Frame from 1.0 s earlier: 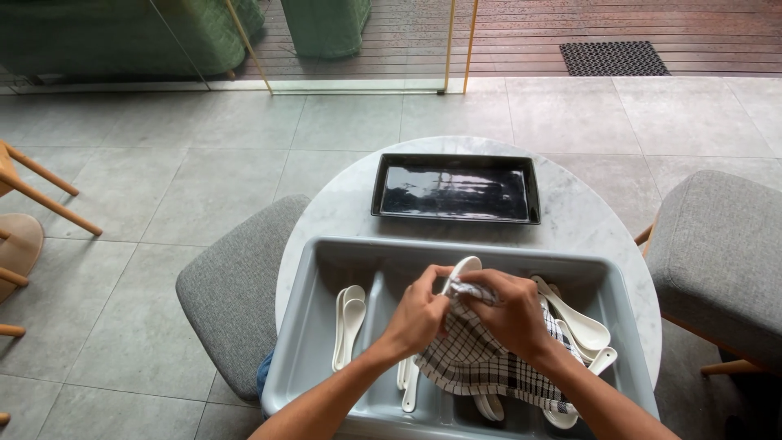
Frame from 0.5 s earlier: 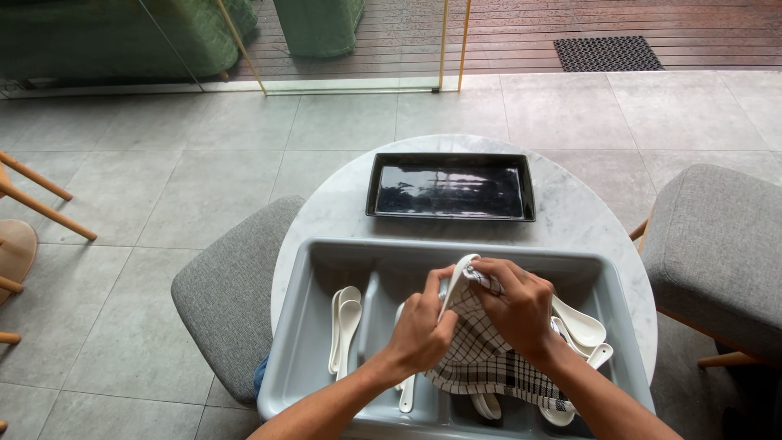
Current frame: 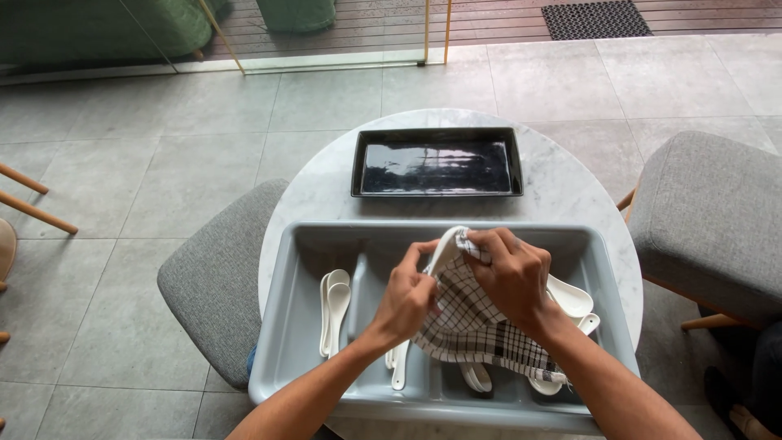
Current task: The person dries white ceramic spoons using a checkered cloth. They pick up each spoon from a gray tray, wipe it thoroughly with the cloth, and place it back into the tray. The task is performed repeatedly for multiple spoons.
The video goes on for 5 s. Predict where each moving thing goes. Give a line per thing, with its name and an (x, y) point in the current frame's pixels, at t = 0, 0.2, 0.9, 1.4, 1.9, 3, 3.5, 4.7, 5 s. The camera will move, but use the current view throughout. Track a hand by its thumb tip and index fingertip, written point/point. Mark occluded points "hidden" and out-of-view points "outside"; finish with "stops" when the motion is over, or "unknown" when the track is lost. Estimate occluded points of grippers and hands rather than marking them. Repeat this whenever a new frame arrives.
white ceramic soup spoon: (442, 253) (431, 244) (402, 222) (404, 233) (435, 228) (453, 250) (452, 244) (414, 232) (408, 236)
black and white checkered cloth: (479, 320) (489, 292) (477, 308) (486, 282) (496, 270) (526, 262) (525, 264) (490, 274) (498, 271)
left hand: (433, 287)/(447, 248) (420, 266)/(435, 238) (415, 243)/(421, 247) (409, 245)/(429, 245) (426, 246)/(437, 236) (442, 265)/(444, 263) (436, 266)/(444, 248) (438, 254)/(431, 246) (444, 259)/(435, 252)
right hand: (465, 245)/(473, 242) (504, 218)/(511, 211) (483, 242)/(473, 237) (542, 213)/(495, 199) (513, 242)/(527, 240) (477, 261)/(460, 245) (464, 269)/(447, 254) (463, 257)/(464, 249) (439, 288)/(436, 274)

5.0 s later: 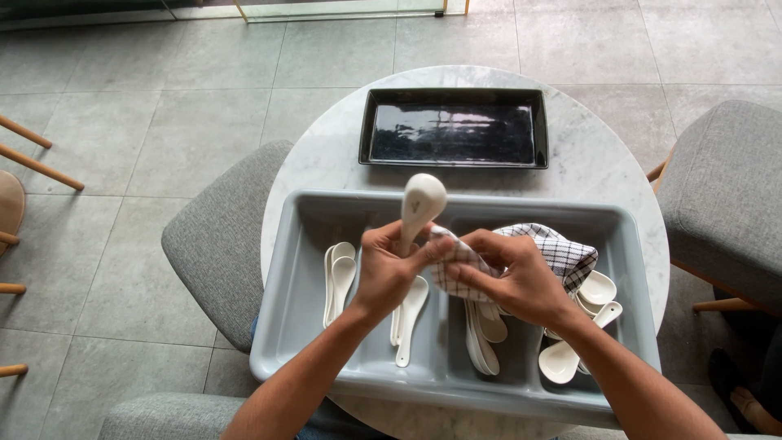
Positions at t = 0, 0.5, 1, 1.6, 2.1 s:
white ceramic soup spoon: (415, 216) (337, 224) (398, 229) (421, 225) (427, 229)
black and white checkered cloth: (513, 257) (462, 329) (488, 339) (477, 337) (473, 337)
left hand: (454, 243)/(445, 234) (386, 237)/(381, 235) (450, 251)/(440, 245) (461, 248)/(454, 248) (454, 249)/(453, 252)
right hand: (447, 274)/(445, 258) (491, 355)/(508, 352) (449, 282)/(435, 250) (462, 243)/(458, 225) (470, 243)/(470, 231)

